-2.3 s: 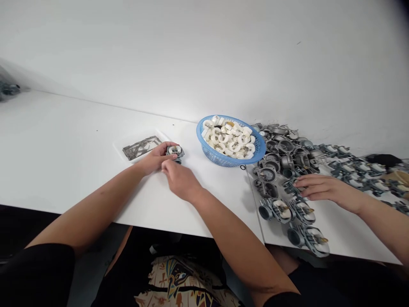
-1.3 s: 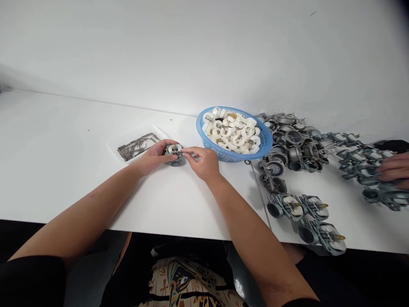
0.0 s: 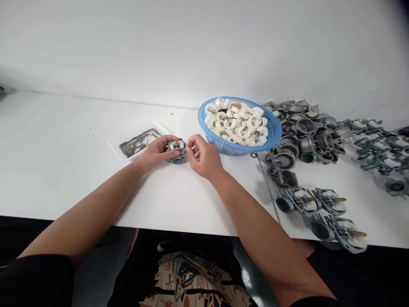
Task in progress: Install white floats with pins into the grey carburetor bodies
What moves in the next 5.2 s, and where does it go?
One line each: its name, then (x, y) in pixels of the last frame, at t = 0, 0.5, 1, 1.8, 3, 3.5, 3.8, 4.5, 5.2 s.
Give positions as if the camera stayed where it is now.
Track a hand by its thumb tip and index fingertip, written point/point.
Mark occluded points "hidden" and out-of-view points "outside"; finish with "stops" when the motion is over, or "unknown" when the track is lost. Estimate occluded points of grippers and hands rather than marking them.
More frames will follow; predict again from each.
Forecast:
right hand: (189, 150)/(188, 149) (189, 149)/(186, 147) (187, 151)/(181, 145) (188, 150)/(183, 149) (187, 152)/(180, 153) (186, 154)/(185, 153) stops

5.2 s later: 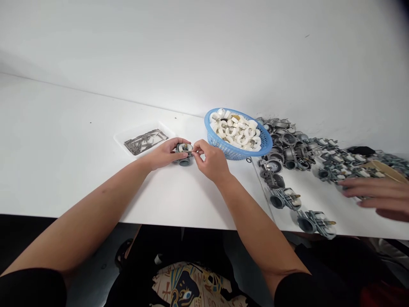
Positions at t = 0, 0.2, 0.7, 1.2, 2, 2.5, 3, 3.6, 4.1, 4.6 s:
right hand: (198, 153)/(195, 153) (197, 153)/(194, 153) (197, 152)/(193, 154) (197, 152)/(193, 148) (190, 154)/(193, 157) stops

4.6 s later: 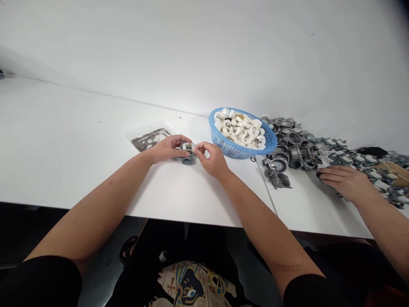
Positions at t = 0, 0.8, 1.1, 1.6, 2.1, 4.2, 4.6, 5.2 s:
grey carburetor body with white float: (189, 153) (188, 153) (188, 152) (189, 150) (193, 152) (319, 232) (318, 228) (333, 217)
left hand: (191, 156)/(192, 144) (190, 156)/(192, 143) (190, 155)/(192, 143) (189, 155)/(193, 142) (190, 156)/(196, 140) (197, 152)/(194, 149) (198, 153)/(195, 153) (200, 162)/(197, 153)
right hand: (195, 150)/(195, 153) (195, 152)/(195, 154) (194, 152)/(194, 154) (187, 159)/(195, 142) (185, 164)/(199, 137) (304, 228)/(333, 229) (304, 224)/(331, 224) (320, 212)/(345, 216)

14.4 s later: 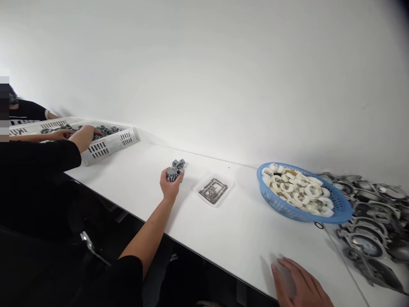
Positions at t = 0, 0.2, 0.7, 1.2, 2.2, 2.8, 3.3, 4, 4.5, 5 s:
grey carburetor body: (172, 174) (187, 175) (250, 208) (260, 210) (253, 218) (257, 215) (255, 212) (256, 214) (255, 215) (256, 219)
left hand: (183, 171)/(175, 169) (188, 169)/(186, 168) (245, 195)/(252, 202) (250, 201)/(248, 199) (246, 209)/(244, 211) (257, 221)/(247, 199) (256, 225)/(249, 205) (257, 223)/(252, 214) (250, 220)/(253, 213) (250, 221)/(252, 219)
right hand: (273, 268)/(279, 258) (270, 266)/(273, 253) (244, 222)/(259, 192) (253, 215)/(265, 199) (247, 228)/(253, 212) (250, 219)/(262, 215) (247, 218)/(261, 213) (310, 206)/(313, 201) (298, 204)/(303, 199) (292, 201)/(292, 195)

